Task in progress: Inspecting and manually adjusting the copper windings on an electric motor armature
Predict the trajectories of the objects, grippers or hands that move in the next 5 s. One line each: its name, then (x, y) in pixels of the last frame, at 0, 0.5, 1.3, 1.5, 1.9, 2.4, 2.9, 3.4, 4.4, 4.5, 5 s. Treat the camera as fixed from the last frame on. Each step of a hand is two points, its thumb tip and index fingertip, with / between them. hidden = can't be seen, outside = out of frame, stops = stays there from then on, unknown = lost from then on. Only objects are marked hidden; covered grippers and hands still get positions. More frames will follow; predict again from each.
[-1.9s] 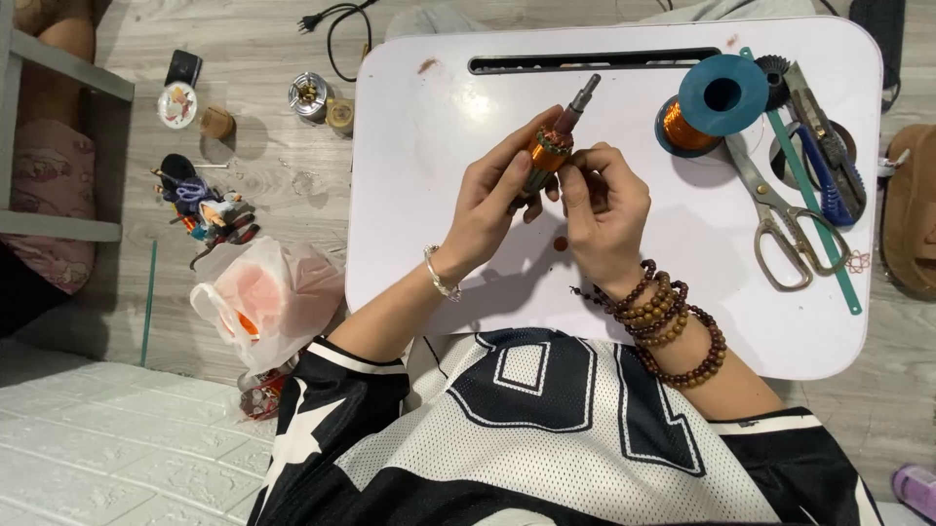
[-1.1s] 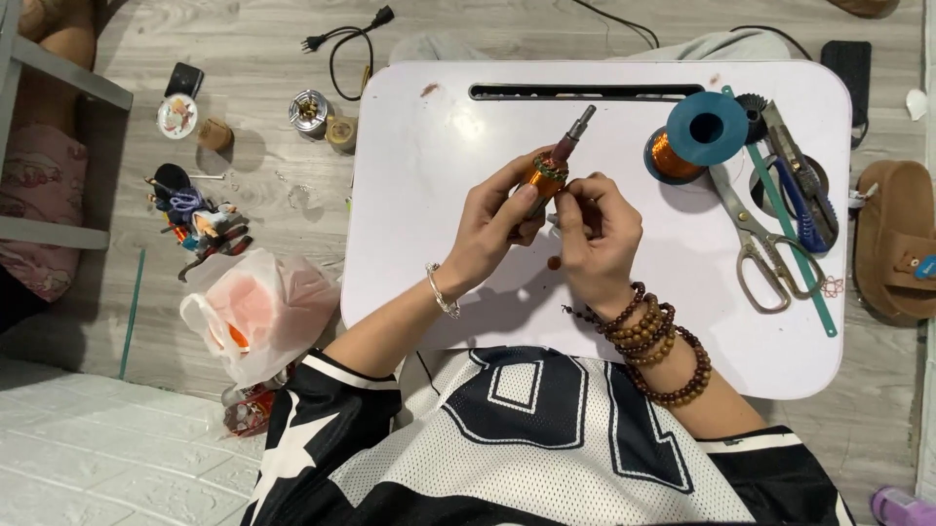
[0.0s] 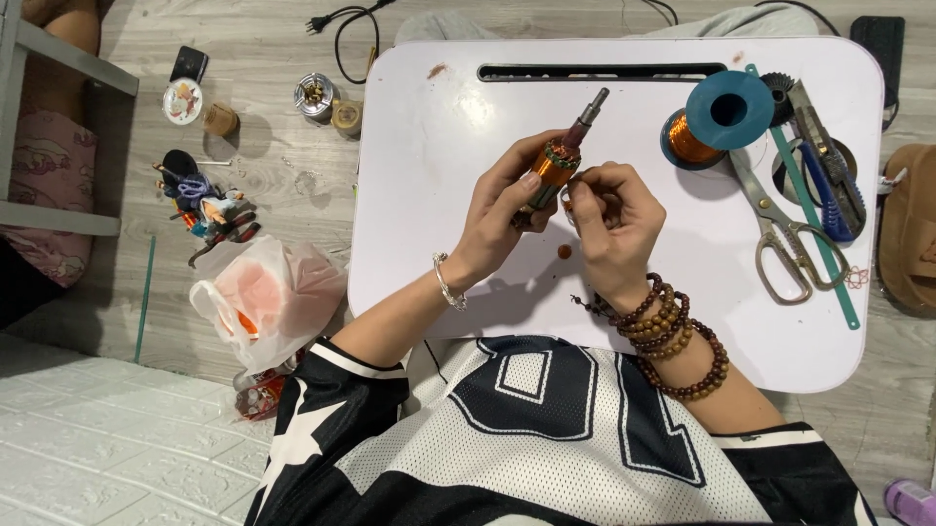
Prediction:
left hand: (538, 174)/(566, 130) (544, 170)/(569, 127) (553, 186)/(572, 147) (548, 178)/(573, 144) (537, 167)/(560, 132) (546, 173)/(575, 138) (549, 181)/(569, 140) (541, 172)/(578, 154) (540, 175)/(566, 144) (538, 168)/(573, 142) (540, 170)/(578, 149)

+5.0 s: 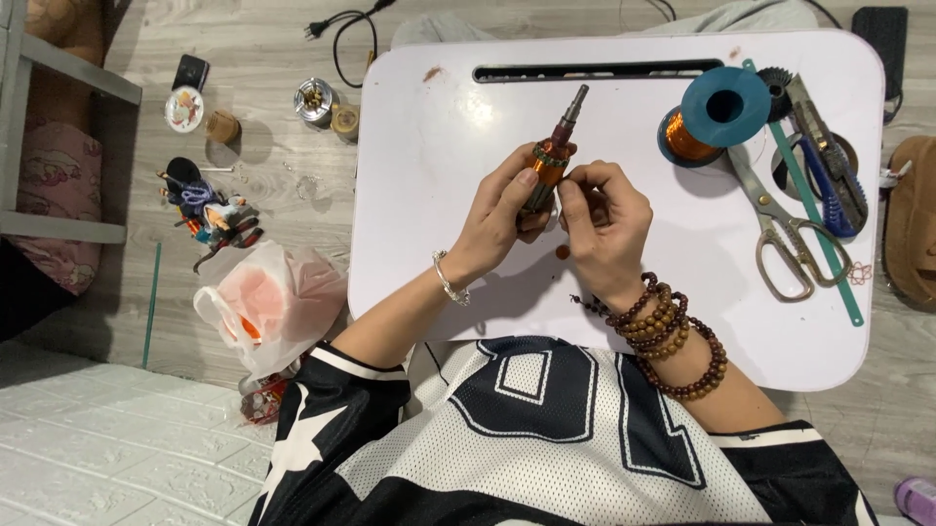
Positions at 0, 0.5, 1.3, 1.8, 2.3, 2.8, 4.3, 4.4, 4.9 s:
left hand: (530, 174)/(568, 151) (547, 185)/(568, 154) (538, 171)/(561, 136) (540, 176)/(565, 145) (541, 178)/(559, 136) (550, 184)/(565, 142) (532, 186)/(554, 148) stops

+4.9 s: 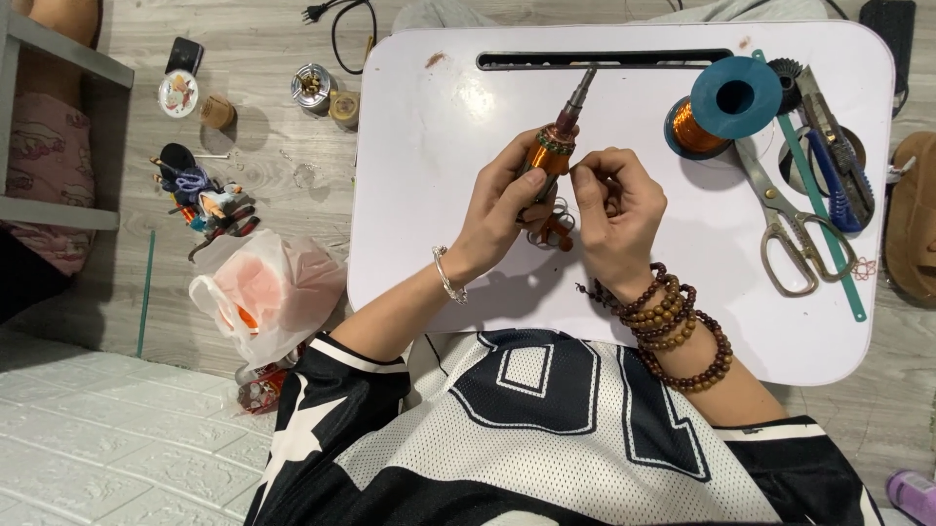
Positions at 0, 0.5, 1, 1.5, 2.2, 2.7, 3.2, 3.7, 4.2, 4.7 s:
right hand: (580, 164)/(575, 172) (586, 161)/(577, 169) (588, 163)/(578, 168) (583, 162)/(574, 167) (585, 162)/(576, 171) (587, 160)/(578, 170) stops

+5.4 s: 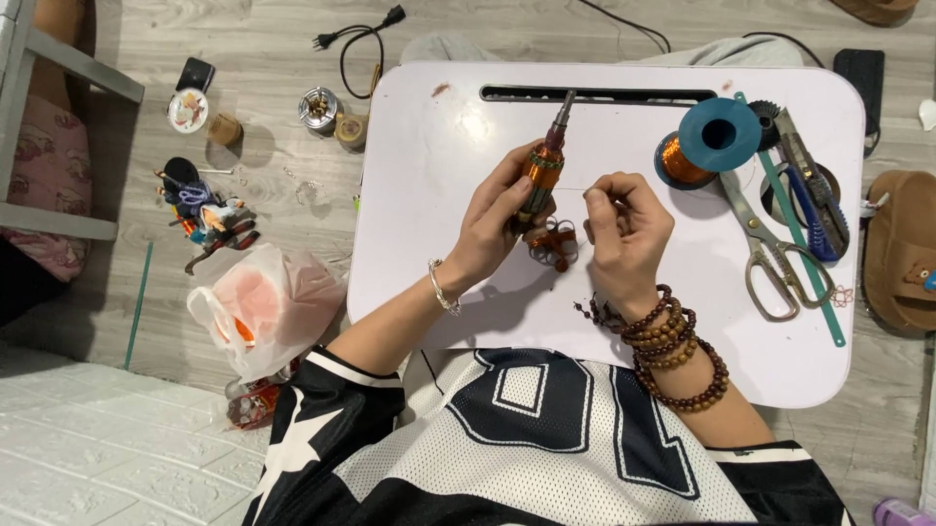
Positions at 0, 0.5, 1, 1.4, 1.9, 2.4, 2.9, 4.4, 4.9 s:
copper-wound motor armature: (544, 167) (538, 163) (545, 180) (550, 183) (555, 175) (553, 178) (554, 175) (496, 149) (492, 148)
metal ring cluster wrapped in copper wire: (553, 243) (553, 243) (553, 243) (553, 243) (553, 243) (553, 243) (553, 243) (554, 242) (575, 244)
left hand: (526, 181)/(554, 141) (523, 178)/(544, 130) (547, 201)/(567, 154) (537, 193)/(571, 169) (540, 194)/(566, 155) (538, 194)/(568, 160) (532, 183)/(563, 153) (486, 168)/(507, 111) (474, 165)/(505, 113)
right hand: (598, 188)/(589, 196) (601, 198)/(595, 205) (589, 192)/(581, 199) (583, 193)/(576, 197) (587, 190)/(579, 194) (582, 191)/(574, 195) (577, 192)/(569, 196) (600, 200)/(589, 210) (637, 190)/(626, 194)

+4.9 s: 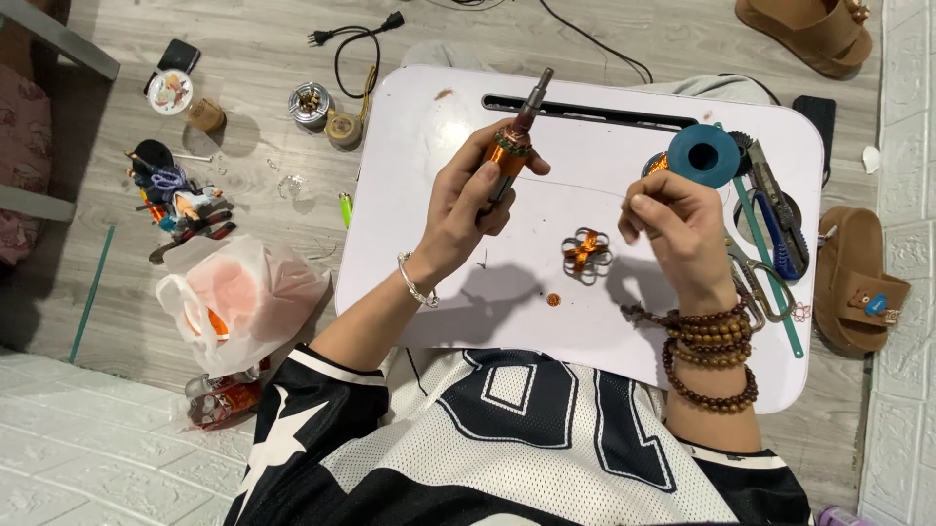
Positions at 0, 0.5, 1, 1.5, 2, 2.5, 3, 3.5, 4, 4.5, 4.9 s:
copper-wound motor armature: (507, 152) (518, 160) (530, 171) (536, 176) (543, 172) (536, 173) (547, 168) (545, 173) (553, 176) (544, 173) (544, 174)
left hand: (490, 166)/(521, 121) (512, 174)/(531, 124) (538, 193)/(541, 135) (522, 180)/(552, 130) (524, 182)/(549, 137) (521, 185)/(545, 145) (527, 176)/(557, 141) (535, 187)/(553, 143) stops
right hand: (634, 203)/(623, 207) (556, 185)/(564, 164) (548, 188)/(540, 199) (552, 191)/(546, 205) (555, 187)/(548, 199) stops

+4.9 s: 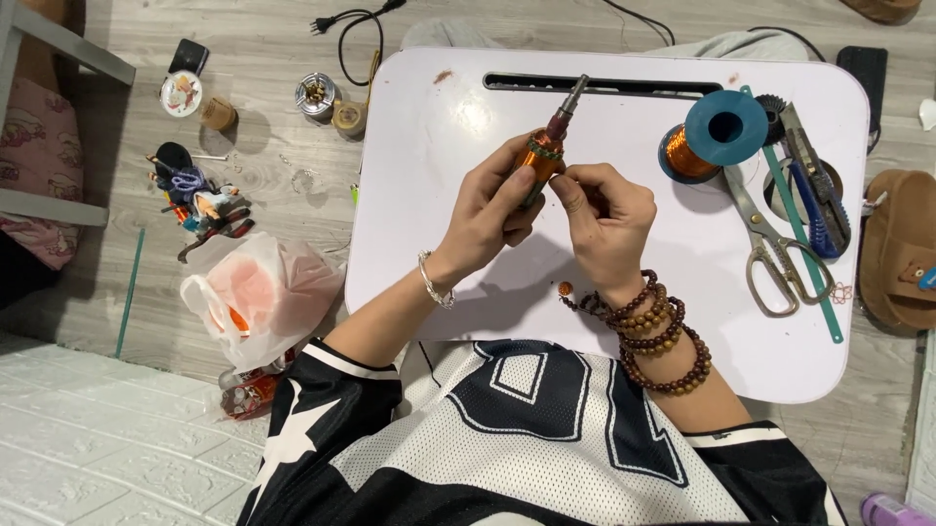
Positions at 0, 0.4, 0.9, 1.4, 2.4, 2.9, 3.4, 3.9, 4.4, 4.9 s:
left hand: (525, 168)/(554, 131) (534, 173)/(556, 136) (535, 169)/(552, 131) (518, 155)/(539, 114) (535, 171)/(561, 139) (525, 170)/(549, 125) (528, 174)/(552, 127) (525, 176)/(555, 137) (524, 172)/(559, 139) (517, 168)/(548, 130)

